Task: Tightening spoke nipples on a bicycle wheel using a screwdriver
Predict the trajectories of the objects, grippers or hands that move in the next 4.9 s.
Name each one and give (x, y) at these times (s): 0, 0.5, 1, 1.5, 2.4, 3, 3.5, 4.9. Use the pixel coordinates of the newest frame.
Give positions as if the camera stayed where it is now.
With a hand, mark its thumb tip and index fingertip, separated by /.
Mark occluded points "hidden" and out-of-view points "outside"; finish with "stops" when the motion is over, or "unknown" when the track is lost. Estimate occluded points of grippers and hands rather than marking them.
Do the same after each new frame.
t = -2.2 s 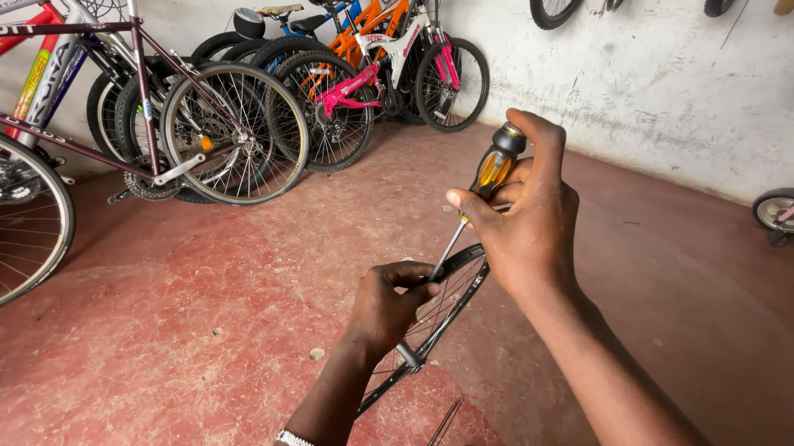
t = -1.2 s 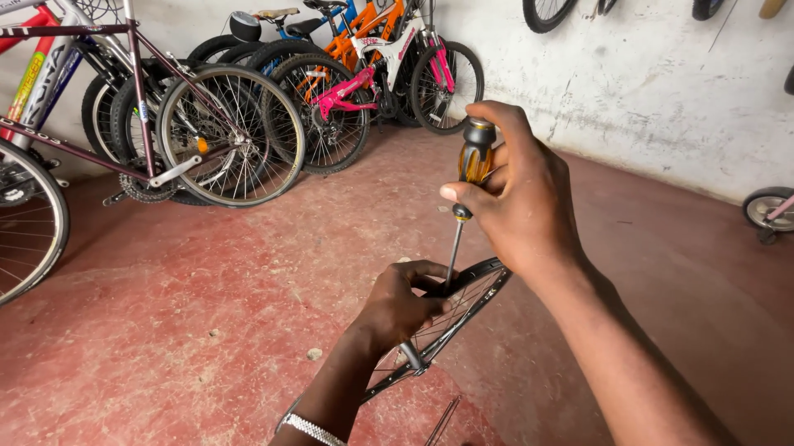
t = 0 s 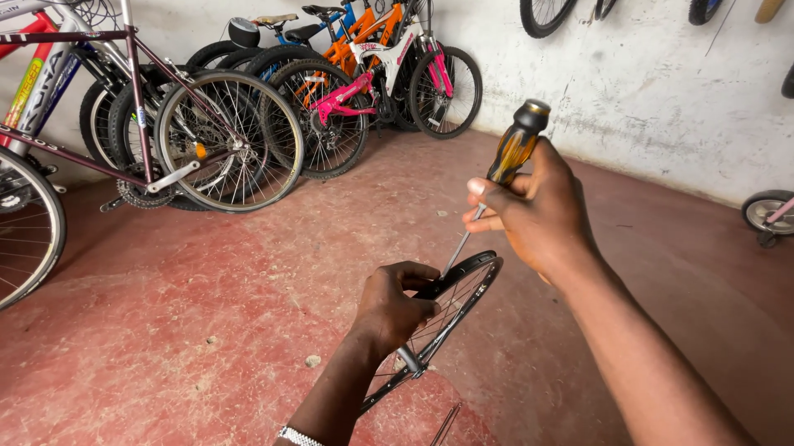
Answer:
black and yellow screwdriver: (494, 186) (486, 198) (475, 197) (474, 202) (458, 208) (477, 207) (480, 205) (464, 202)
left hand: (432, 313)/(438, 279) (433, 310)/(439, 277) (433, 287)/(438, 282) (433, 293)/(437, 288) (441, 299)/(448, 293) (446, 299)/(448, 292) (447, 297)/(447, 289) (451, 298)/(453, 291)
right hand: (479, 190)/(499, 161) (464, 192)/(495, 175) (448, 203)/(481, 179) (468, 146)/(508, 124) (466, 151)/(452, 116) (481, 156)/(492, 127) (496, 157)/(497, 121) (482, 165)/(479, 105)

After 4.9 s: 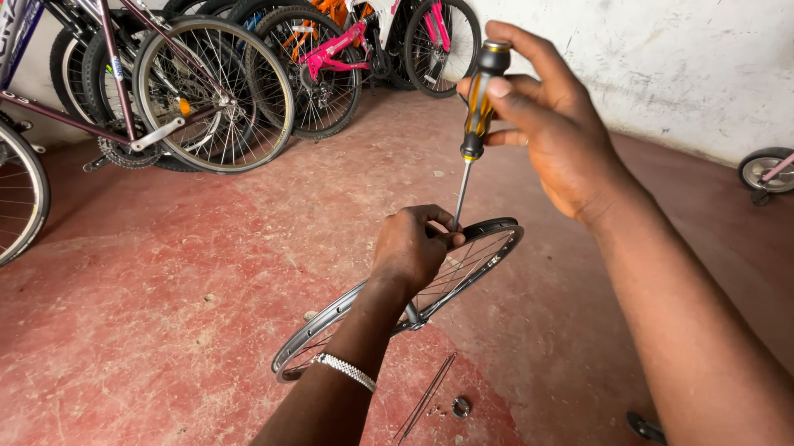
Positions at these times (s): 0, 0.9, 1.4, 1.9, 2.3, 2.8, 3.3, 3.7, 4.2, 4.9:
black and yellow screwdriver: (474, 138) (517, 139) (524, 163) (497, 163) (490, 159) (488, 161) (489, 156) (491, 156) (496, 154) (484, 154)
tireless spoked bicycle wheel: (407, 306) (414, 292) (417, 293) stops
left hand: (455, 246)/(456, 239) (448, 254)/(433, 272) (439, 250)/(445, 268) (437, 251)/(445, 266) (436, 248)/(445, 261) (439, 250)/(447, 263) (444, 246)/(454, 254) stops
right hand: (495, 93)/(494, 28) (516, 117)/(533, 93) (531, 141)/(548, 122) (496, 142)/(500, 110) (490, 148)/(489, 91) (482, 154)/(514, 47) (509, 101)/(501, 43) (514, 89)/(518, 57) (540, 80)/(531, 35) (472, 127)/(487, 75)

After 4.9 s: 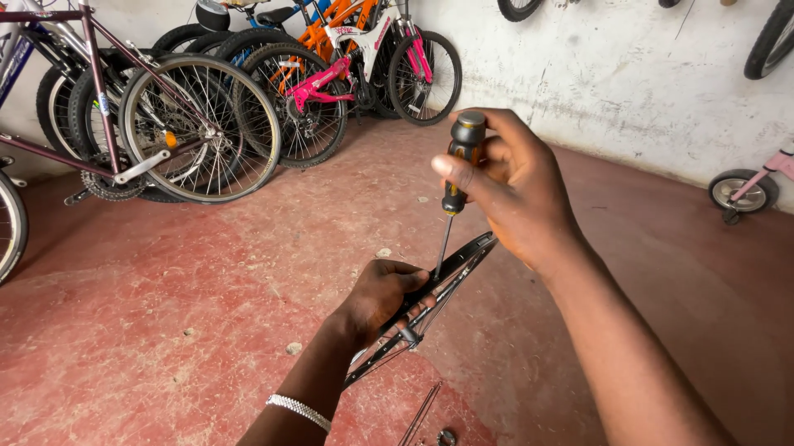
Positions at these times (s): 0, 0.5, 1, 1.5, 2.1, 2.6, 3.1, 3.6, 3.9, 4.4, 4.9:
black and yellow screwdriver: (454, 196) (475, 193) (477, 192) (461, 195) (431, 195) (427, 197) (433, 194) (433, 198) (439, 194) (444, 193) (436, 196)
tireless spoked bicycle wheel: (403, 328) (403, 324) (394, 315) stops
left hand: (426, 275)/(438, 289) (425, 289)/(440, 267) (404, 260)/(405, 262) (400, 259)/(405, 262) (402, 258)/(407, 271) (397, 258)/(404, 272) (401, 259)/(408, 276) stops
right hand: (442, 171)/(454, 123) (453, 150)/(473, 155) (491, 138)/(500, 157) (453, 148)/(471, 164) (418, 169)/(452, 69) (436, 141)/(429, 89) (461, 137)/(445, 103) (468, 138)/(461, 93) (454, 129)/(455, 110) (463, 136)/(466, 102) (442, 138)/(441, 106)

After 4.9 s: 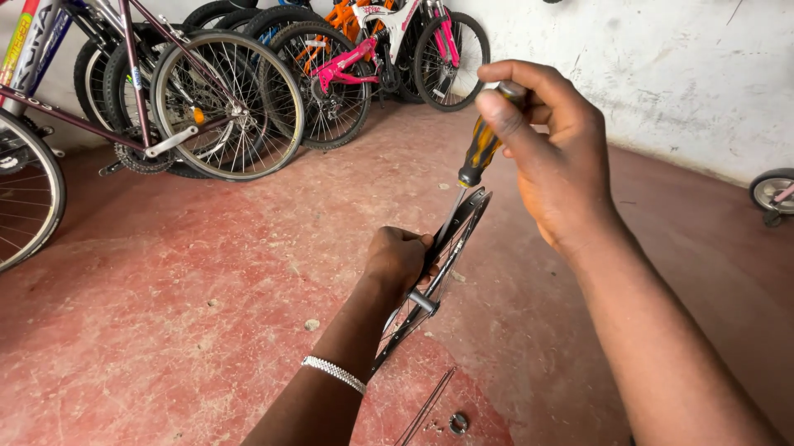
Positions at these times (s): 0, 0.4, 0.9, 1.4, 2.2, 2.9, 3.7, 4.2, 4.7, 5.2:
black and yellow screwdriver: (473, 170) (482, 167) (502, 170) (525, 162) (494, 173) (493, 179) (482, 174) (464, 177) (474, 174) (482, 175)
left hand: (428, 240)/(434, 256) (428, 239)/(432, 252) (429, 240)/(424, 267) (422, 267)/(422, 258) (431, 266)/(436, 257) (435, 268)/(438, 258) (435, 267)/(438, 256) (445, 273)/(454, 263) stops
right hand: (483, 109)/(483, 76) (483, 123)/(505, 73) (489, 150)/(495, 157) (520, 133)/(516, 158) (471, 160)/(490, 163) (481, 152)/(502, 156) (468, 159)/(493, 163) (454, 180)/(467, 75) (464, 162)/(489, 129) (472, 160)/(504, 86)

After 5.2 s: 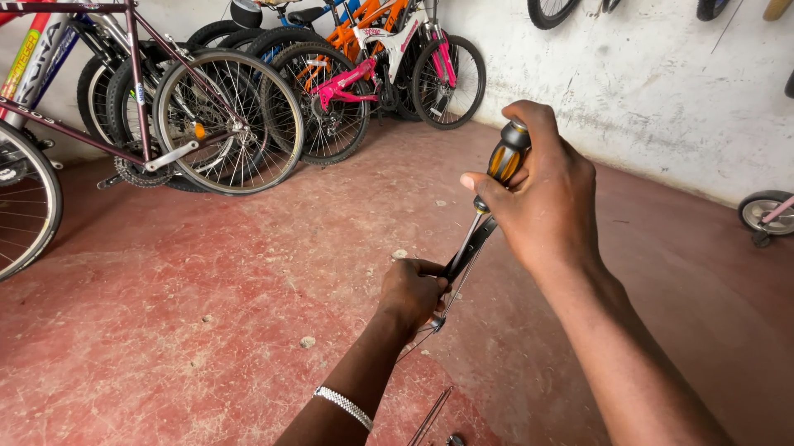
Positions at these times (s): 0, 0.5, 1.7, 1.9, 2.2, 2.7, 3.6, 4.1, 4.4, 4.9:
black and yellow screwdriver: (485, 196) (490, 197) (472, 201) (466, 200) (475, 200) (480, 199) (481, 197) (481, 197) (484, 196) (482, 187)
right hand: (476, 181)/(508, 112) (496, 189)/(500, 124) (473, 156)/(460, 114) (476, 156)/(451, 112) (482, 150)/(465, 117) (489, 148)/(479, 105) (488, 142)/(487, 119) (502, 136)/(493, 109) (505, 128)/(492, 114) (477, 192)/(498, 93)

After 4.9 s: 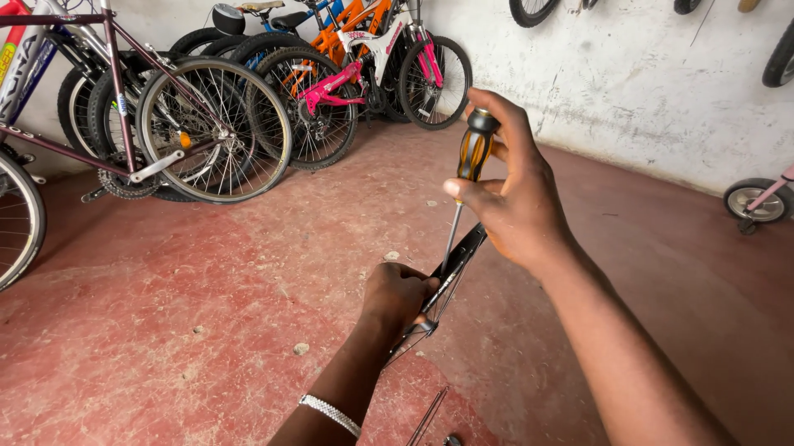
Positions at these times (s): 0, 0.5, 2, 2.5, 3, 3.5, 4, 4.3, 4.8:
black and yellow screwdriver: (463, 192) (482, 188) (489, 186) (464, 201) (447, 201) (448, 199) (438, 203) (444, 209) (450, 208)
left hand: (433, 285)/(433, 292) (431, 276)/(441, 304) (427, 277)/(427, 297) (412, 272)/(424, 287) stops
right hand: (458, 197)/(473, 99) (480, 188)/(514, 95) (491, 183)/(538, 93) (461, 201)/(506, 115) (442, 202)/(475, 114) (444, 200)/(479, 111) (452, 154)/(439, 110) (442, 151)/(448, 131) (459, 145)/(454, 127)

